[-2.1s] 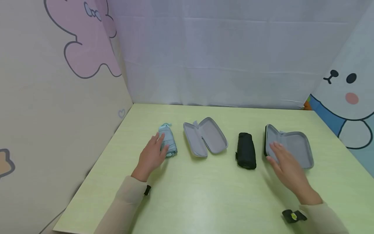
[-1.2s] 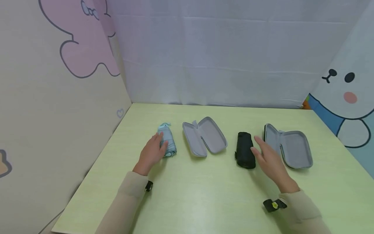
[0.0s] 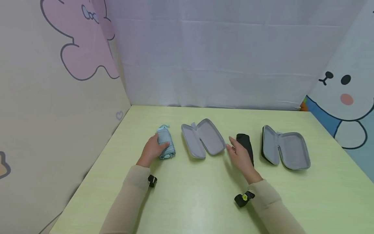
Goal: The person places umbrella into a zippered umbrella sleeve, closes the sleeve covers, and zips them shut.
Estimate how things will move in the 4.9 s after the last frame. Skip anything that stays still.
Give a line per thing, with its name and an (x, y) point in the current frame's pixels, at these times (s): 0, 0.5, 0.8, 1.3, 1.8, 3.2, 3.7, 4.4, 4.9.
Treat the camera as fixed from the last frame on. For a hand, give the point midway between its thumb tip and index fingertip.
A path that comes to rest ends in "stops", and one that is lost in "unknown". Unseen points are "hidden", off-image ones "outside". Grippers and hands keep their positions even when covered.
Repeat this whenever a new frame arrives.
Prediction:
light blue folded umbrella: (166, 142) (166, 142) (166, 142) (166, 142) (166, 142) (166, 138) (167, 135) (170, 131) (174, 129)
left hand: (161, 138) (162, 139) (164, 144) (163, 145) (162, 144) (163, 140) (165, 137) (169, 132) (172, 130)
right hand: (227, 141) (225, 141) (223, 141) (222, 142) stops

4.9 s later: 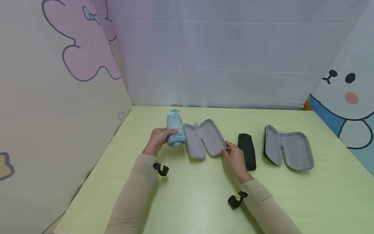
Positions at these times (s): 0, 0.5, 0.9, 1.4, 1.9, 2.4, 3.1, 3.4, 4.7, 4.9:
light blue folded umbrella: (175, 129) (180, 128) (185, 130) (191, 133) (192, 140) stops
left hand: (174, 130) (178, 130) (184, 131) (190, 135) (192, 143) (188, 143) (186, 143) (188, 143) stops

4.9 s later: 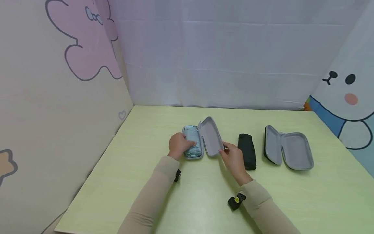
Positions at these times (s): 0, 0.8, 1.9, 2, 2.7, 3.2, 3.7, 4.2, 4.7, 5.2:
cream zippered umbrella case with grey lining: (203, 138) (203, 138) (202, 139) (202, 139) (202, 139) (201, 139) (199, 138) (197, 138) stops
left hand: (190, 143) (181, 136) stops
right hand: (220, 146) (220, 146) (217, 145) (217, 145) (213, 144) (211, 144) (207, 145) (203, 147) (201, 147) (199, 148)

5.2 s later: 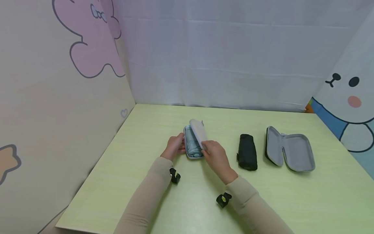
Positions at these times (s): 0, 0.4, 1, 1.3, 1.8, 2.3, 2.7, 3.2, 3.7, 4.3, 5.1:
right hand: (201, 147) (199, 148) (196, 149) (195, 150) (193, 152) (192, 153) (192, 153) (190, 154) (191, 154) (203, 146) (204, 145)

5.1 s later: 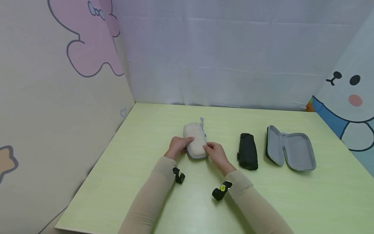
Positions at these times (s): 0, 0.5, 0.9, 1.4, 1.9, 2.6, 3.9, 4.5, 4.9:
cream zippered umbrella case with grey lining: (196, 140) (198, 139) (198, 137) (199, 137) (204, 139) (204, 139) (201, 137) stops
left hand: (189, 140) (193, 138) (194, 137) (194, 136) (199, 137) (197, 137) (195, 135) stops
right hand: (204, 145) (207, 143) (207, 142) (211, 140) (215, 135) (215, 134) (213, 137) stops

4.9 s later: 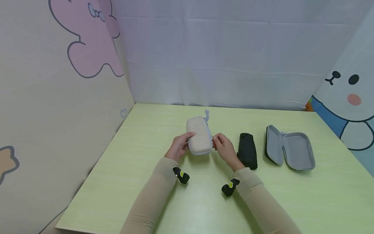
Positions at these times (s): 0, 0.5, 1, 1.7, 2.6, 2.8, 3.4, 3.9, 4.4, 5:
cream zippered umbrella case with grey lining: (199, 136) (199, 135) (198, 134) (195, 132) (192, 130) (192, 130) (192, 130) (193, 130) (194, 131) (197, 133)
left hand: (193, 134) (192, 133) (190, 133) (187, 131) (185, 129) (185, 129) (185, 130) (186, 129) (185, 129) (183, 128)
right hand: (212, 139) (212, 140) (212, 142) (211, 143) (210, 145) (209, 145) (208, 147) (209, 145) (216, 142) (222, 139)

